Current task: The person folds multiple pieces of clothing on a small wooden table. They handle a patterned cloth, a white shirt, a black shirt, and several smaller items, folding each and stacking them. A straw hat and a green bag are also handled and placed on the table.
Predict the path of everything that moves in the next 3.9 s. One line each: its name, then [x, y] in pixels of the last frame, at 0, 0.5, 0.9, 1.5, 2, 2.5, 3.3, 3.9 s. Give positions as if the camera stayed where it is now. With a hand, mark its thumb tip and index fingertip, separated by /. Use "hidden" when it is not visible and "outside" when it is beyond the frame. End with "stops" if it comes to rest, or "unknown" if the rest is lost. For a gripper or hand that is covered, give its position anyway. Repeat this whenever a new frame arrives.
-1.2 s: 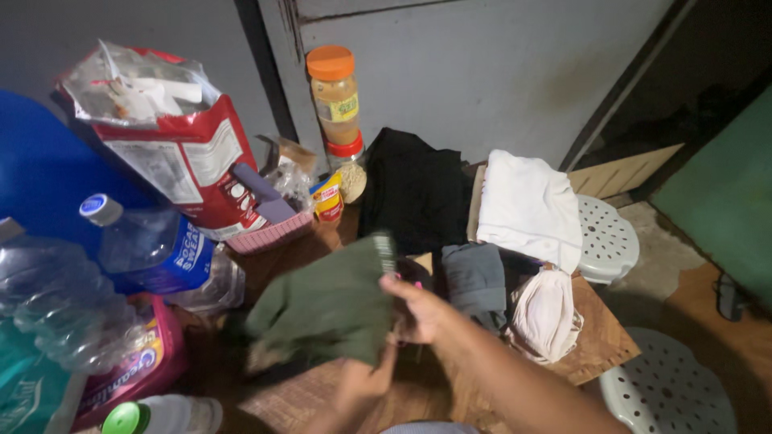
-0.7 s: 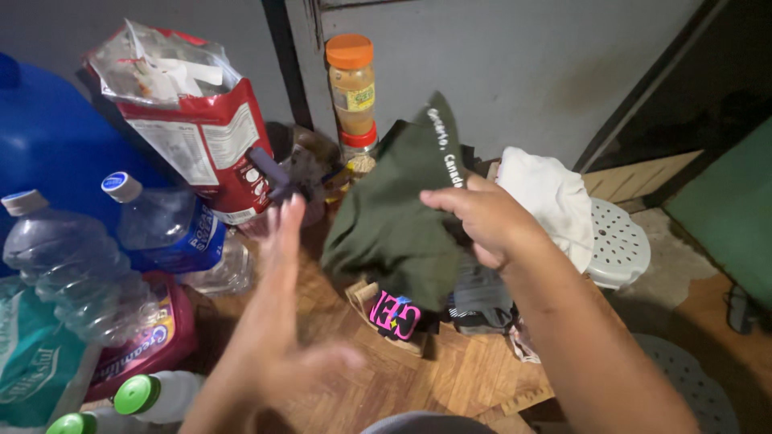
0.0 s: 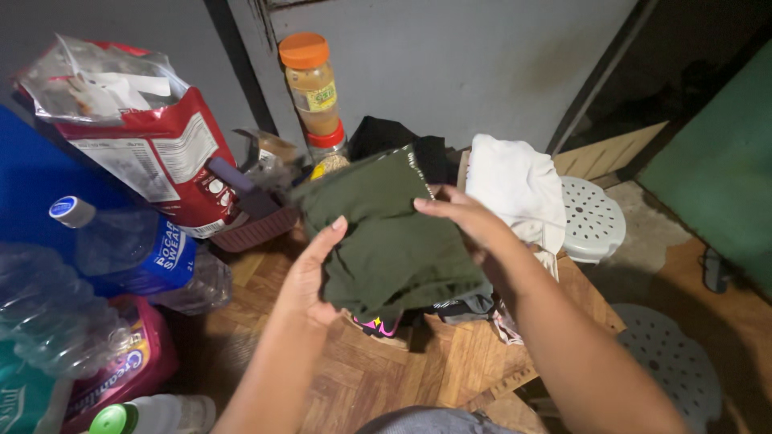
olive green folded shirt: [386, 235] [377, 241] [338, 281] [287, 265] [360, 290] [383, 316] [367, 309] [435, 326]
black pink-lettered and tan clothes bundle: [380, 327] [380, 327] [386, 305] [392, 281] [381, 278] [383, 282] [386, 268] [419, 277]
left hand: [339, 222]/[363, 219] [293, 240]/[338, 240] [310, 323]/[310, 292] [275, 315]/[272, 285] [350, 291]/[365, 287] [370, 326]/[375, 300] [340, 277]/[352, 275] [385, 284]/[360, 261]
right hand: [421, 201]/[411, 202] [406, 227]/[399, 226] [391, 272]/[387, 268] [402, 289]/[406, 277] [399, 273]/[401, 271] [395, 275]/[404, 268] [367, 316]/[378, 271] [375, 327]/[388, 284]

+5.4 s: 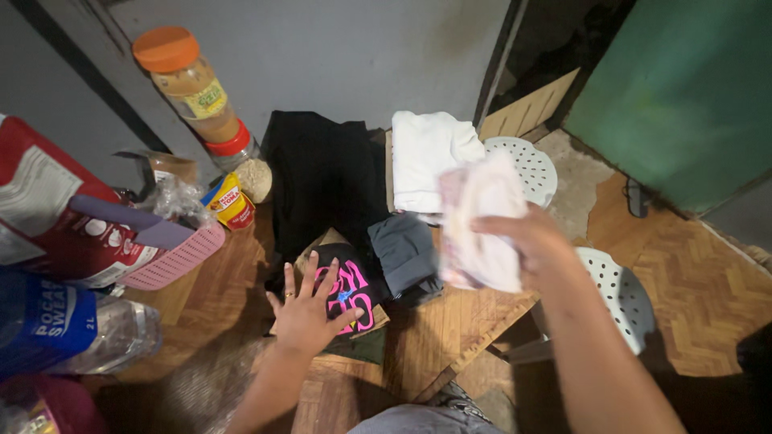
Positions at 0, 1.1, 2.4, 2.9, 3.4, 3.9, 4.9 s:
pale pink folded garments: [482, 223] [456, 266] [447, 255] stops
left hand: [360, 313]/[335, 261] [375, 302]/[310, 258] [151, 264]/[215, 224] [347, 200]/[326, 166] [332, 223]/[298, 184] [344, 221]/[310, 190] [369, 299]/[336, 250]
right hand: [473, 229]/[485, 217] [451, 269]/[451, 270] [551, 195]/[510, 187] [436, 178]/[449, 144] [418, 195]/[434, 152] [418, 202]/[449, 155] [416, 283]/[433, 238]

